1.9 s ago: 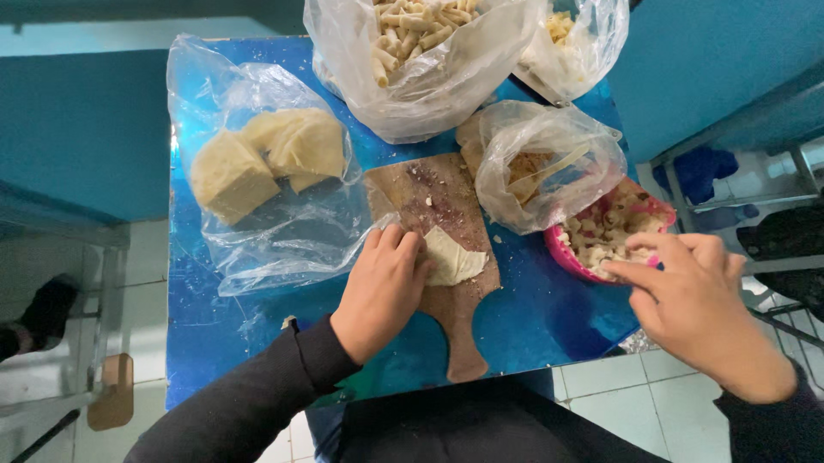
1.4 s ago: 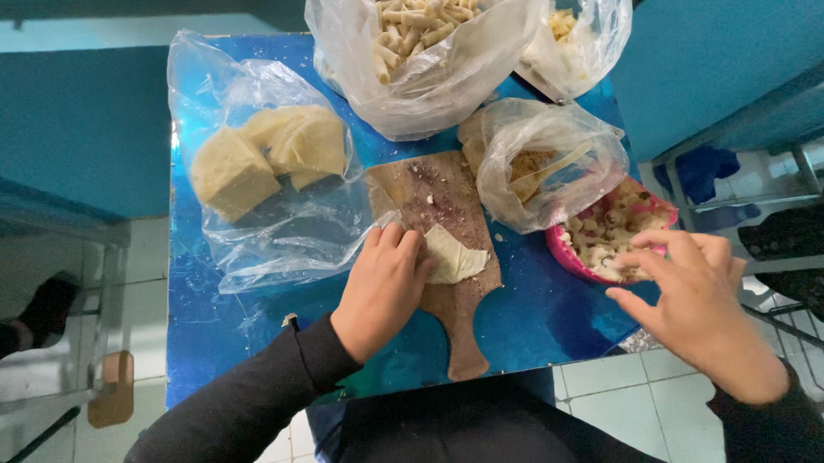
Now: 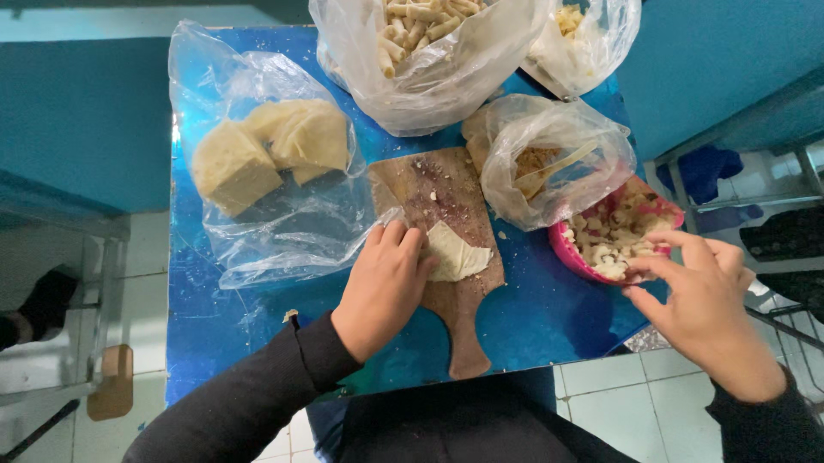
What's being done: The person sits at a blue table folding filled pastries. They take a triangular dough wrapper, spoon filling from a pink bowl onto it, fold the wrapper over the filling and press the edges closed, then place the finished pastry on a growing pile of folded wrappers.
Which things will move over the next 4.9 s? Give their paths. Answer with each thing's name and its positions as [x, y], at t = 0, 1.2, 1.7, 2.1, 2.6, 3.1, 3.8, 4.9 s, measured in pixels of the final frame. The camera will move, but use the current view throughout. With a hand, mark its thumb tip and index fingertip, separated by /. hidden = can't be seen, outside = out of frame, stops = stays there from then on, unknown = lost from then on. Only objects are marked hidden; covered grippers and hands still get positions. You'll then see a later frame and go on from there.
right hand: [633, 296]/[633, 273] [483, 246]/[440, 215] [490, 261]/[445, 228] [473, 219]/[439, 191] [513, 266]/[467, 242] [482, 271]/[443, 249] [485, 255]/[442, 227] [564, 174]/[562, 166]

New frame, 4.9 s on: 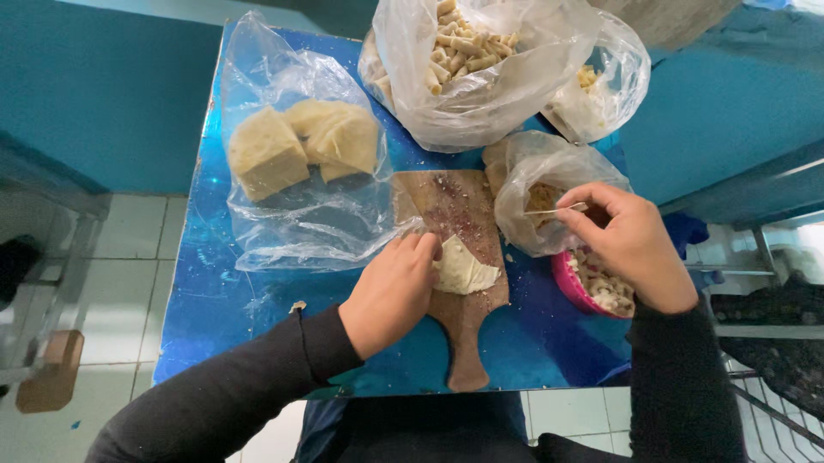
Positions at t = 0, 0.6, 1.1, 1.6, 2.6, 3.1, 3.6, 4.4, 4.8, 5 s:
thin dough wrapper: [462, 269] [463, 268] [455, 273] [445, 276] stops
white plastic spoon: [560, 211] [561, 203] [586, 210] [590, 204] [586, 208] [527, 247] [454, 280] [568, 215] [560, 223] [560, 223]
clear plastic bag of dough wrappers: [305, 153] [305, 153] [305, 153] [299, 141] [279, 142] stops
left hand: [431, 274]/[436, 258] [445, 296]/[446, 227] [431, 301]/[425, 240] [363, 186]/[387, 146] [417, 245]/[424, 197] [401, 254]/[405, 208] [400, 254]/[402, 208] [417, 273]/[400, 270] [416, 278]/[405, 275] [422, 283]/[415, 273]
right hand: [565, 212]/[564, 205] [590, 197]/[576, 196] [635, 211]/[616, 208] [636, 207]/[622, 202] [625, 211]/[611, 207] [580, 249]/[562, 242] [510, 311]/[489, 290] [606, 252]/[597, 247] [529, 265]/[527, 247] [469, 285]/[479, 272]

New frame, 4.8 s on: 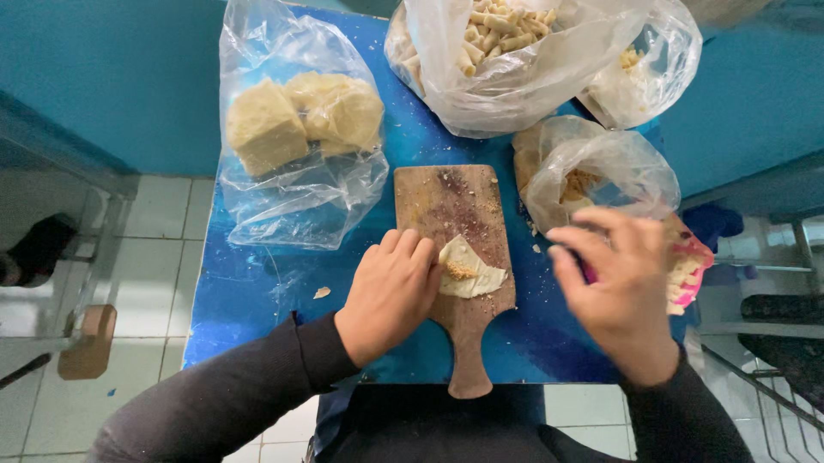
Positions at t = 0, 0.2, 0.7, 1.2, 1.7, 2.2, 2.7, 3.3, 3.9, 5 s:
thin dough wrapper: [466, 270] [466, 270] [467, 270] [462, 267] [460, 265] [460, 257] [465, 259] [457, 260] [462, 253] [462, 227]
left hand: [438, 266]/[427, 263] [444, 271]/[437, 261] [445, 280]/[454, 258] [445, 296]/[461, 274] [436, 301]/[454, 282] [443, 292]/[444, 280] [441, 270]/[449, 259] [444, 262]/[447, 255] [438, 269]/[445, 262] [431, 255]/[455, 215]
right hand: [556, 257]/[556, 238] [491, 275]/[502, 262] [487, 283]/[488, 264] [480, 285]/[475, 249] [472, 288]/[471, 276] [471, 289]/[474, 278] [475, 271]/[478, 265] [472, 271]/[477, 265] [475, 268]/[473, 262] [480, 257]/[460, 228]

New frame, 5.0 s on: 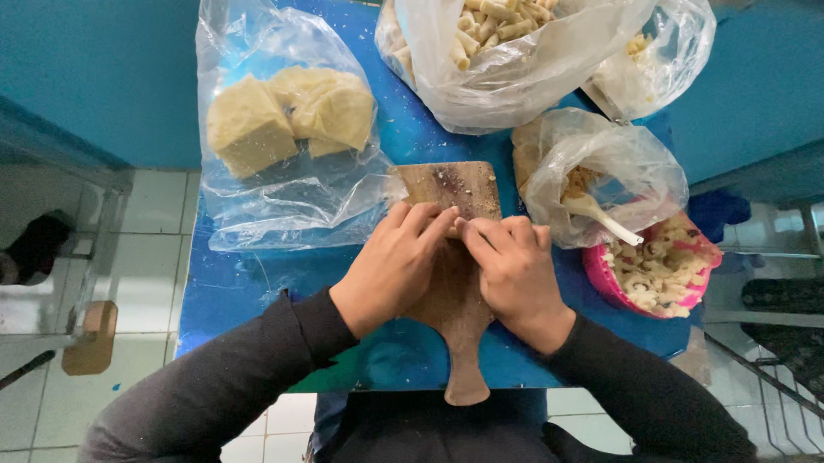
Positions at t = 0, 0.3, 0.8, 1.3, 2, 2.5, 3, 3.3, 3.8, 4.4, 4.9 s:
thin dough wrapper: [458, 228] [467, 230] [461, 235] [455, 235] [465, 164] hidden hidden hidden hidden hidden hidden
clear plastic bag of dough wrappers: [291, 126] [291, 126] [291, 126] [291, 126] [291, 126] [291, 126] [287, 126] [290, 119] [285, 99] [284, 97] [295, 130]
small stack of dough wrappers: hidden hidden hidden hidden hidden hidden hidden hidden hidden [322, 110] [277, 102]
left hand: [428, 254]/[452, 212] [436, 243]/[448, 223] [444, 242]/[444, 226] [447, 242]/[441, 232] [448, 174]/[448, 153] [487, 95]/[497, 35] [300, 197]/[304, 168] [323, 155]/[310, 151] [324, 116]/[338, 102] [324, 98]/[315, 87] [219, 75]/[247, 68]
right hand: [479, 255]/[458, 225] [485, 231]/[482, 213] [469, 250]/[465, 224] [477, 250]/[467, 232] [463, 245]/[485, 179] [447, 257]/[454, 200] [438, 251]/[443, 198] [436, 253]/[438, 201] [442, 259]/[445, 207] [442, 263]/[441, 212] [442, 263]/[440, 214]

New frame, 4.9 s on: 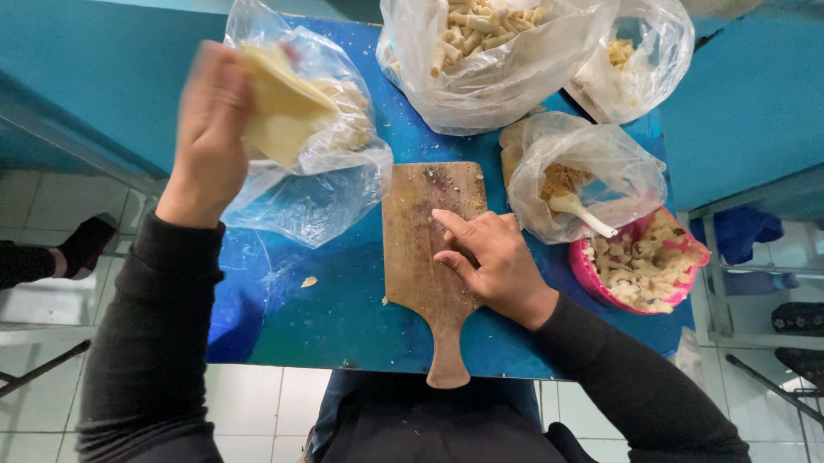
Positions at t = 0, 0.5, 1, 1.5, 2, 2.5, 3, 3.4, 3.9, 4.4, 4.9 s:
small stack of dough wrappers: [283, 105] [397, 198] [464, 228] [452, 250] [461, 232] [478, 230] [469, 273] [436, 273] stops
thin dough wrapper: hidden hidden hidden hidden hidden hidden [430, 189] [425, 196] [458, 234] [438, 232] [443, 236]
left hand: [236, 83]/[261, 79] [377, 187]/[368, 194] [447, 239]/[451, 206] [442, 252]/[442, 223] [453, 255]/[452, 203] [435, 240]/[443, 229] [415, 194]/[431, 184] [430, 212]/[435, 194] [439, 246]/[457, 218] [425, 242]/[447, 212] [431, 250]/[447, 216]
right hand: [437, 260]/[435, 213] [452, 254]/[456, 232] [487, 232]/[476, 215] [472, 249]/[469, 201] [491, 233]/[501, 184] [509, 225]/[524, 175] [501, 259]/[491, 217] [459, 268]/[458, 226] [472, 255]/[480, 194] [472, 247]/[472, 201] [484, 278]/[476, 232]

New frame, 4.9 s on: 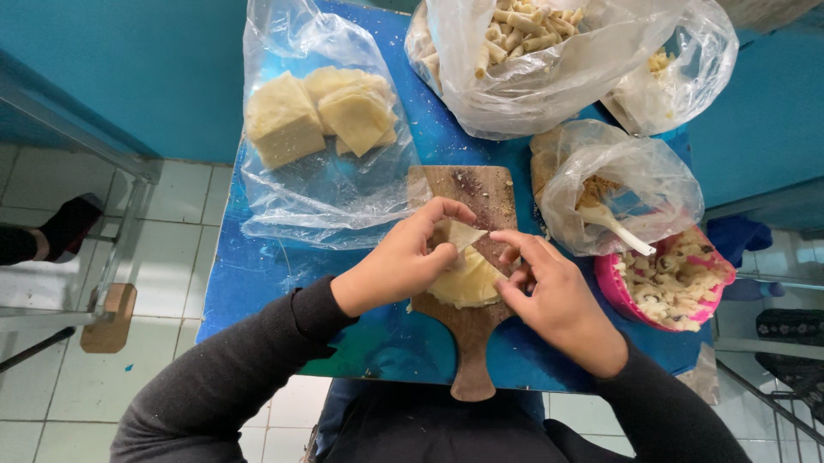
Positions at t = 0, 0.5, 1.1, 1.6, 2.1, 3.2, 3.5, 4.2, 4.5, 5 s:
small stack of dough wrappers: [466, 282] [466, 282] [475, 285] [475, 282] [494, 280] [480, 279] [481, 278] [474, 282] [481, 280] [468, 270]
thin dough wrapper: [461, 239] [471, 264] [464, 265] [468, 270] hidden hidden hidden hidden hidden hidden
left hand: [448, 253]/[466, 219] [470, 278]/[484, 228] [461, 286]/[456, 241] [463, 278]/[457, 248] [483, 278]/[484, 208] [450, 278]/[447, 272] [445, 275]/[425, 264] [444, 296]/[428, 264] [448, 295]/[440, 260] [449, 332]/[461, 290]
right hand: [499, 284]/[494, 236] [496, 272]/[495, 230] [487, 268]/[486, 231] [492, 294]/[490, 264] [522, 275]/[522, 230] [516, 299]/[534, 252] [643, 353]/[658, 299] [681, 345]/[661, 323] [672, 345]/[674, 313] [512, 297]/[468, 260]

